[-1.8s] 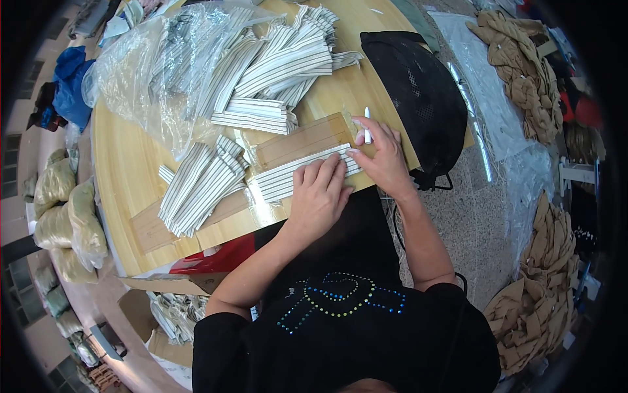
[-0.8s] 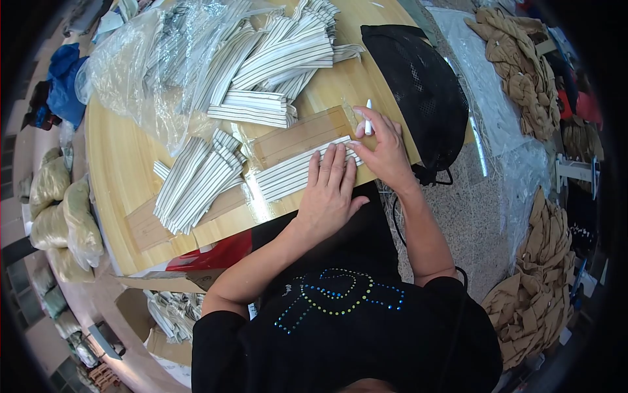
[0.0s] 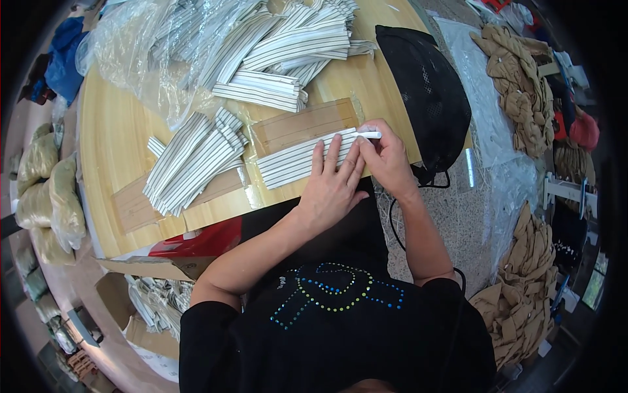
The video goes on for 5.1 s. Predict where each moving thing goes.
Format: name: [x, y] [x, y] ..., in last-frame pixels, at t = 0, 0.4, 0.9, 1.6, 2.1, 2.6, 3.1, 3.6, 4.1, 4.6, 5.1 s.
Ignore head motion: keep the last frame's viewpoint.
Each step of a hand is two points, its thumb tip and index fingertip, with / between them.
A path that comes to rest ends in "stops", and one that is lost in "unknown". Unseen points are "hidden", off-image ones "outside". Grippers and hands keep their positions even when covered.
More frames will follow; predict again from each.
white marking pen: [369, 135] [366, 133] [346, 135] [307, 149] [301, 105] [299, 96] [317, 71] [358, 118] [372, 119] [374, 118] [387, 129]
striped fabric strip: [310, 157] [310, 157] [310, 157] [310, 157] [301, 164] [194, 161] [198, 158] [199, 165] stops
striped fabric strip: [257, 88] [257, 88] [257, 88] [257, 88] [257, 88] [256, 93] [280, 124] [309, 162] [308, 157] stops
left hand: [364, 195]/[361, 153] [364, 196]/[362, 156] [368, 193]/[364, 159] [367, 180]/[368, 149] [345, 169]/[347, 152] [225, 148]/[231, 135] [236, 146]/[235, 137] [341, 185]/[352, 166] [347, 188]/[347, 155] [350, 186]/[351, 152] [353, 189]/[354, 152]
right hand: [360, 140]/[361, 131] [357, 139]/[360, 131] [336, 143]/[335, 135] [305, 155]/[305, 146] [308, 125]/[287, 109] [309, 102]/[291, 87] [321, 81]/[304, 65] [357, 127]/[348, 110] [358, 136]/[362, 110] [359, 137]/[366, 108] [371, 131]/[377, 117]

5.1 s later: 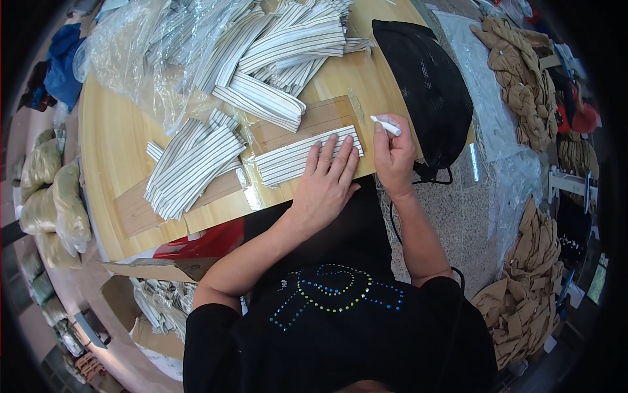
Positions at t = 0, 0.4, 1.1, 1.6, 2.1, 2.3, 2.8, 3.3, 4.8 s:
white marking pen: [387, 126] [367, 132] [340, 140] [303, 149] [289, 122] [298, 118] [327, 117] [357, 116] [367, 117]
striped fabric strip: [309, 156] [309, 156] [309, 156] [309, 156] [309, 159] [284, 183] [195, 155] [192, 150] [192, 150]
striped fabric strip: [262, 100] [262, 100] [262, 100] [262, 100] [256, 101] [262, 99] [260, 99] [301, 155] [310, 153]
left hand: [353, 188]/[354, 150] [356, 188]/[360, 152] [356, 187]/[357, 158] [357, 180]/[362, 150] [349, 181]/[357, 158] [318, 197]/[327, 181] [219, 156]/[225, 137] [216, 164]/[215, 138] [337, 167]/[342, 150]
right hand: [370, 128]/[376, 114] [358, 137]/[360, 129] [335, 144]/[338, 136] [302, 151]/[299, 142] [305, 135]/[288, 124] [310, 125]/[286, 113] [303, 128]/[284, 119] [345, 134]/[341, 114] [351, 133]/[359, 108]

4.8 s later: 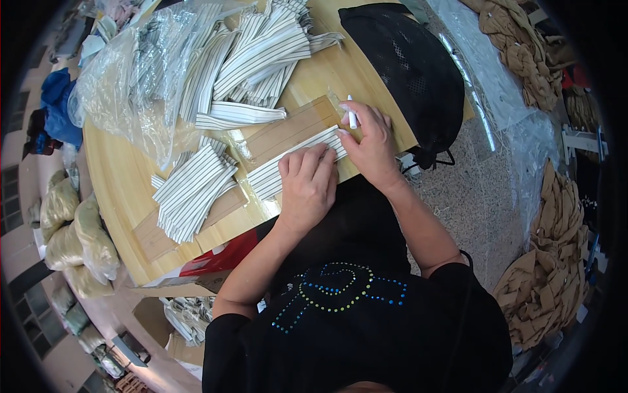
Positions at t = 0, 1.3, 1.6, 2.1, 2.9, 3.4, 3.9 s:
white marking pen: [351, 112] [323, 143] [323, 142] [294, 155] [295, 93] [347, 136] [360, 136]
striped fabric strip: [297, 162] [287, 170] [287, 170] [287, 170] [283, 171] [186, 190] [183, 189]
striped fabric strip: [240, 115] [240, 115] [240, 115] [240, 115] [237, 116] [281, 146] [291, 162]
left hand: [330, 169]/[332, 152] [355, 183]/[353, 157] [355, 183]/[355, 160] [355, 178]/[355, 153] [327, 174]/[328, 161] [201, 178]/[201, 161] [311, 159]/[314, 146]
right hand: [339, 132]/[341, 105] [323, 147]/[320, 138] [319, 151]/[317, 141] [295, 162]/[289, 153] [295, 114]/[284, 90] [353, 147]/[335, 135] [361, 149]/[348, 134]

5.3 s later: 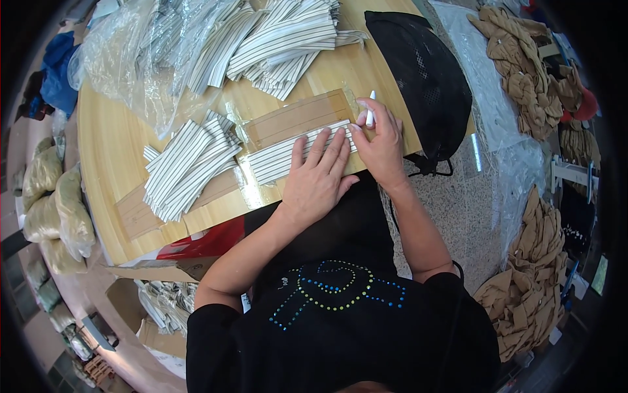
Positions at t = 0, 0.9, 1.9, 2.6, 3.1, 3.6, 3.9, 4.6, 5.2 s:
white marking pen: [371, 109] [363, 124] [298, 144] [334, 28] [320, 49] [304, 59] [311, 48] [314, 27] [352, 29]
striped fabric strip: [301, 152] [301, 153] [301, 153] [253, 165] [218, 164] [218, 164] [219, 173] [223, 167] hidden
striped fabric strip: [281, 40] [281, 40] [281, 40] [281, 40] [278, 54] [260, 63] [259, 58] [257, 43] [277, 46]
stack of striped fabric strips: [190, 166] [190, 166] [190, 166] [190, 166] [190, 166] [190, 166] [190, 166] [193, 158] [202, 136]
left hand: [352, 180]/[346, 141] [357, 184]/[356, 144] [352, 172]/[355, 144] [280, 154]/[288, 140] [282, 87]/[278, 42] [276, 68]/[281, 34] [266, 160]/[262, 124] [240, 176]/[236, 164] [221, 155]/[188, 122]
right hand: [354, 128]/[359, 103] [355, 127]/[355, 122] [295, 153]/[294, 144] [342, 42]/[319, 24] [325, 60]/[308, 44] [309, 66]/[293, 52] [312, 56]/[296, 41] [312, 36]/[297, 14] [342, 36]/[335, 13]

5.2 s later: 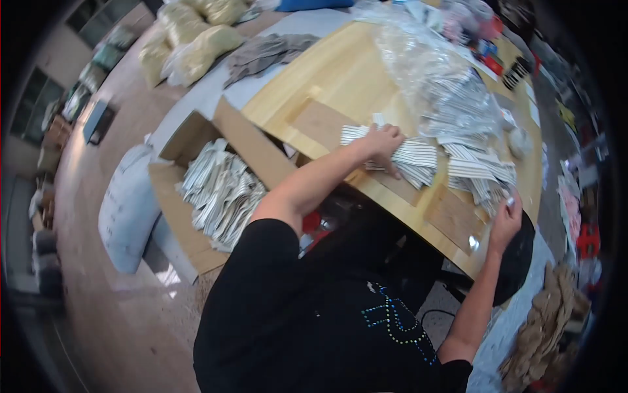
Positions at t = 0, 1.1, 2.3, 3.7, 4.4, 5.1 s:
white marking pen: [510, 202] [528, 239] [474, 224] [481, 242] [473, 249] [460, 237]
striped fabric strip: [481, 172] [496, 194] [446, 217] [444, 227] stops
stack of striped fabric strips: [389, 153] [204, 167] hidden hidden hidden hidden
left hand: [394, 176]/[401, 139] [199, 168]/[197, 165] [444, 251]/[460, 237] [439, 278]/[458, 250] [437, 279]/[457, 253] [438, 279]/[453, 259]
right hand: [504, 201]/[512, 188] [520, 231]/[528, 224] [463, 236]/[471, 220] [463, 249]/[482, 233] [469, 247]/[471, 245] [458, 237]/[461, 234]

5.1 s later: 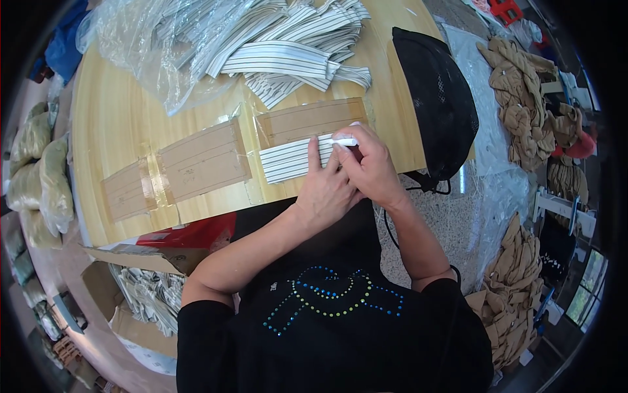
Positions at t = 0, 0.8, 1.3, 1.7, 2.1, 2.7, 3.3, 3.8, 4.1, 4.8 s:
white marking pen: [344, 142] [309, 147] [343, 85] [332, 58] [363, 120] [380, 112] [391, 114] [375, 138] [368, 137] [308, 149]
striped fabric strip: [311, 156] [311, 156] [308, 159] [216, 148] stops
striped fabric strip: [276, 58] [276, 58] [276, 57] [277, 58] [311, 146] [312, 153] stops
right hand: [341, 145]/[342, 138] [305, 154]/[304, 144] [328, 101]/[322, 80] [333, 72]/[319, 52] [358, 135]/[352, 115] [362, 137]/[370, 105] [372, 131]/[378, 108] [366, 142]/[368, 136] [360, 143]/[362, 136] [306, 155]/[305, 144]

